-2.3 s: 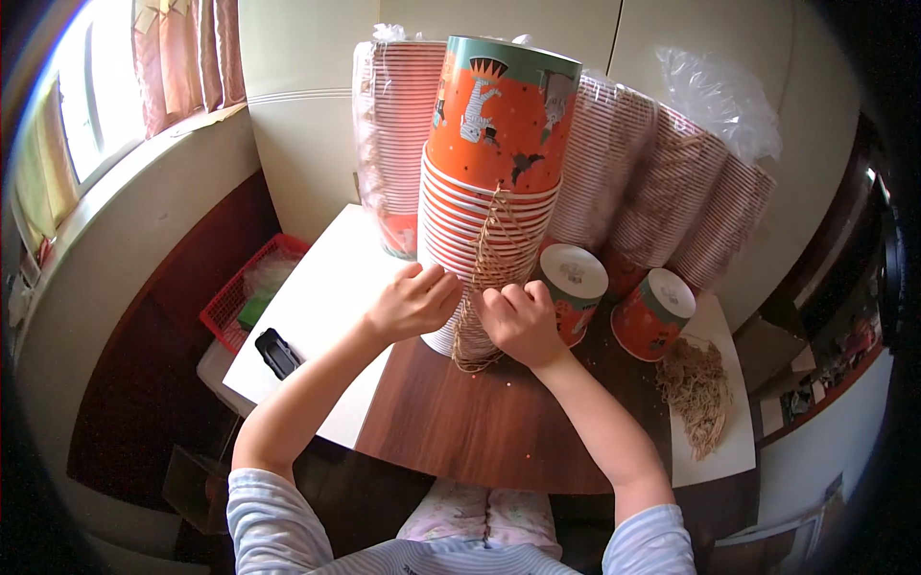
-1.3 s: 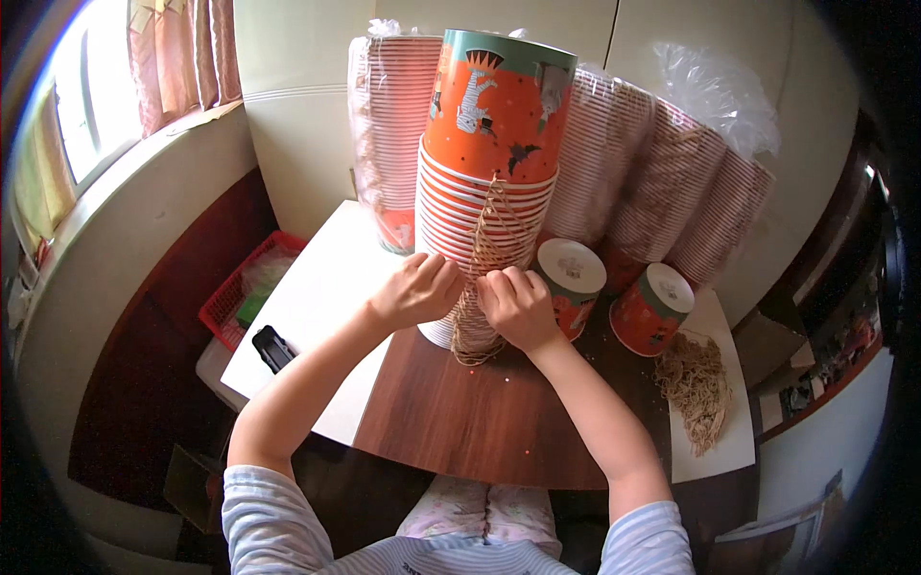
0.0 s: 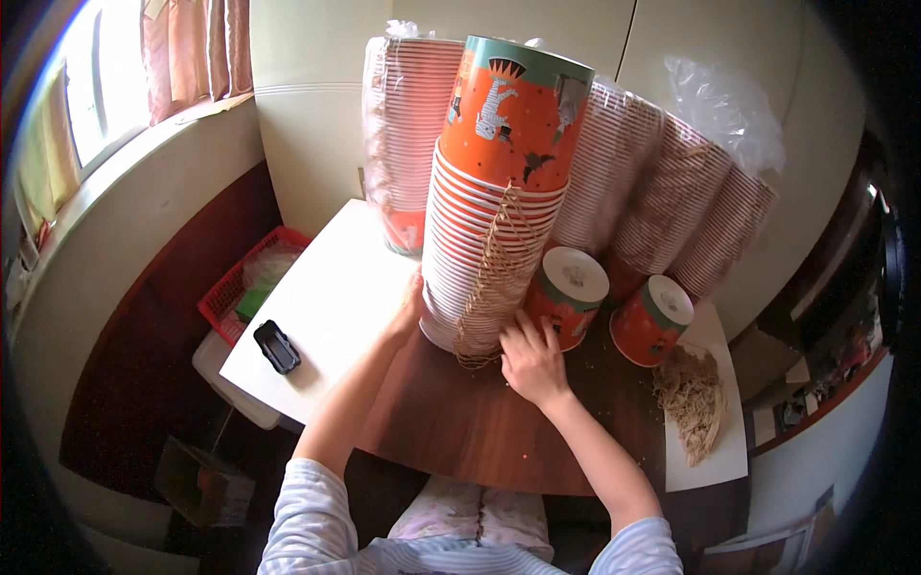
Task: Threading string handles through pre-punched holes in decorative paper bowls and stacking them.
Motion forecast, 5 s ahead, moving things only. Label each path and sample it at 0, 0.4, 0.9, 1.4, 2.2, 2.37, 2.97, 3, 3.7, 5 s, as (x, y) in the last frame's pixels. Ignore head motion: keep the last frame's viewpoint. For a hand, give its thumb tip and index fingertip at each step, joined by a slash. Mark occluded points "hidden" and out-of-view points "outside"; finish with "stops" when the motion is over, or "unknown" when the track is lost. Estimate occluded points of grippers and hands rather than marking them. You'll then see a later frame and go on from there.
left hand: (417, 274)/(426, 262) (433, 290)/(433, 268) (433, 332)/(421, 293) (441, 342)/(425, 265) (444, 356)/(454, 351) (449, 355)/(459, 347) (452, 349)/(457, 338) (451, 349)/(457, 338) (446, 348)/(456, 339) (458, 337)/(461, 325)
right hand: (506, 353)/(504, 331) (493, 335)/(531, 291) (495, 358)/(528, 306) (486, 358)/(518, 297) (495, 355)/(495, 352) (493, 354)/(493, 351) (496, 337)/(502, 352) (496, 338)/(502, 352) (496, 342)/(501, 351) (501, 331)/(507, 343)

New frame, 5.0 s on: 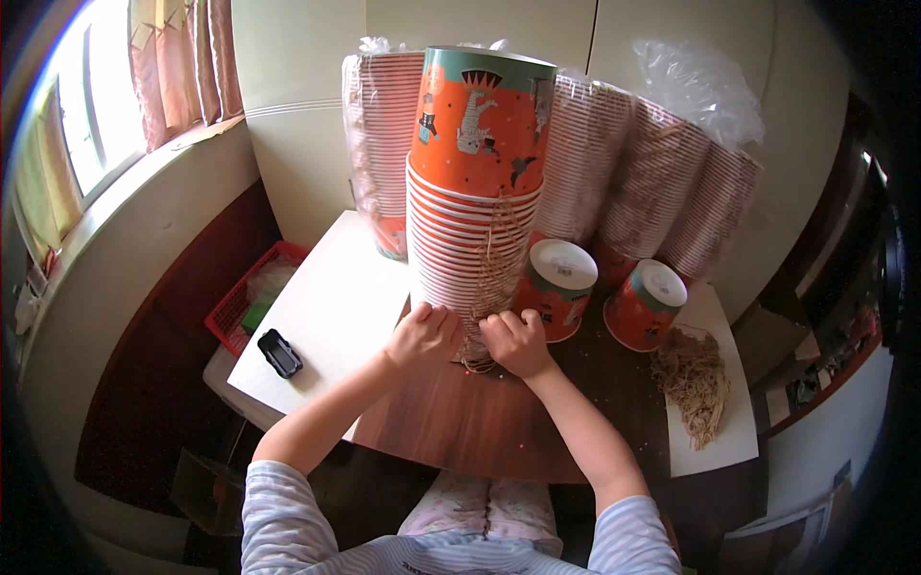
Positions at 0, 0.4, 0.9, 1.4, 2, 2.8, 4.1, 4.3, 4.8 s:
left hand: (448, 333)/(449, 321) (437, 332)/(438, 322) (421, 312)/(410, 290) (423, 267)/(398, 218) (443, 269)/(407, 207) (441, 274)/(407, 206) (427, 151)/(417, 124) (422, 154)/(413, 127) (426, 161)/(415, 133)
right hand: (489, 324)/(495, 335) (482, 323)/(490, 336) (479, 325)/(486, 320) (518, 253)/(554, 196) (481, 262)/(525, 183) (488, 269)/(526, 183) (512, 160)/(542, 117) (510, 162)/(539, 121) (511, 167)/(539, 127)

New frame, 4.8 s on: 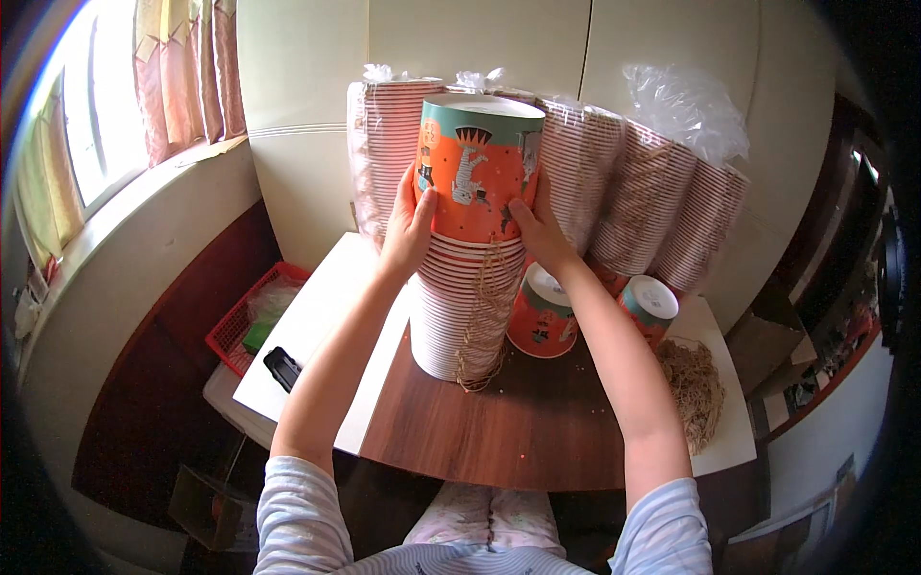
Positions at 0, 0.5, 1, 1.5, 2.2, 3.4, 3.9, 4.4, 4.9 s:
orange paper bowl with green band: (545, 312) (545, 312) (551, 308) (555, 320) (577, 390) (557, 403) (547, 393) stops
left hand: (430, 187)/(418, 160) (422, 196)/(407, 168) (443, 401)/(434, 372) (461, 421)/(453, 399) (462, 421)/(452, 401) (467, 428)/(458, 407) (514, 457)/(503, 383) (515, 440)/(507, 351) (512, 442)/(513, 365)
right hand: (509, 193)/(534, 154) (509, 198)/(532, 162) (560, 323)/(565, 303) (570, 332)/(572, 315) (628, 390)/(620, 377) (592, 434)/(587, 430) (590, 399)/(576, 392) (599, 390)/(592, 384) (680, 384)/(681, 376)

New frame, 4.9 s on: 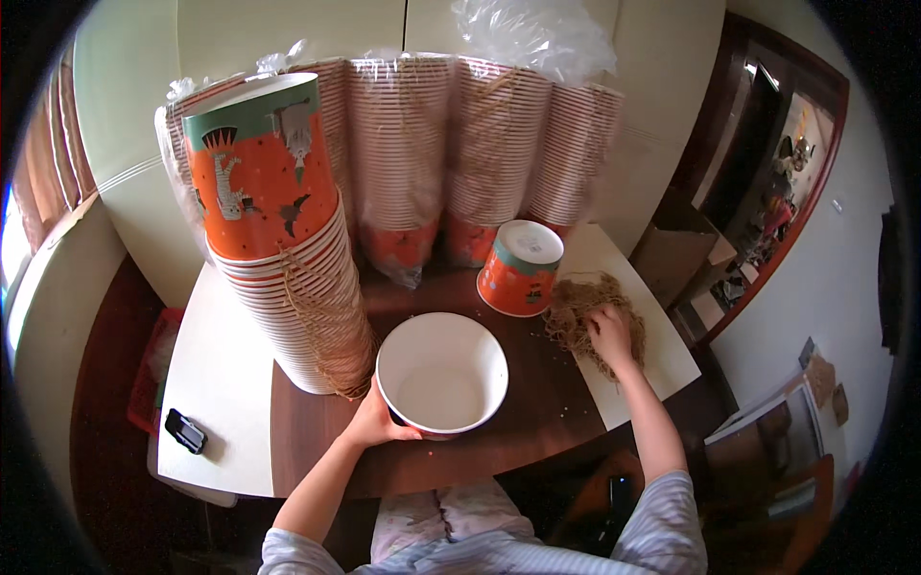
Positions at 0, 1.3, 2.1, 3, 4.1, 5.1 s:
piece of tan string: hidden (624, 149) (424, 410) (400, 433) (482, 440) (481, 438)
left hand: (419, 439)/(394, 358) (430, 438)/(394, 355) (415, 408)/(400, 368) (394, 432)/(387, 430) (404, 434)/(404, 423) (405, 430)/(403, 425)
right hand: (590, 324)/(589, 315) (634, 44)/(626, 43) (422, 416)/(417, 407) (418, 427)/(417, 417) (419, 431)/(416, 422) (418, 431)/(417, 425)

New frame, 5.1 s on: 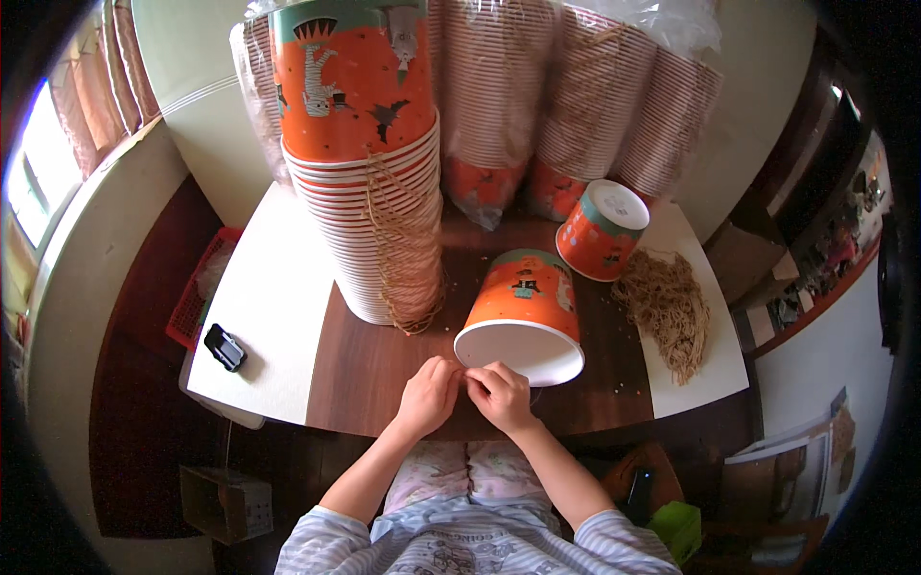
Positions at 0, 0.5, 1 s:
piece of tan string: (532, 398) (506, 411) (507, 414)
right hand: (470, 378)/(471, 372) (481, 358)/(483, 350) (479, 359)/(483, 350)

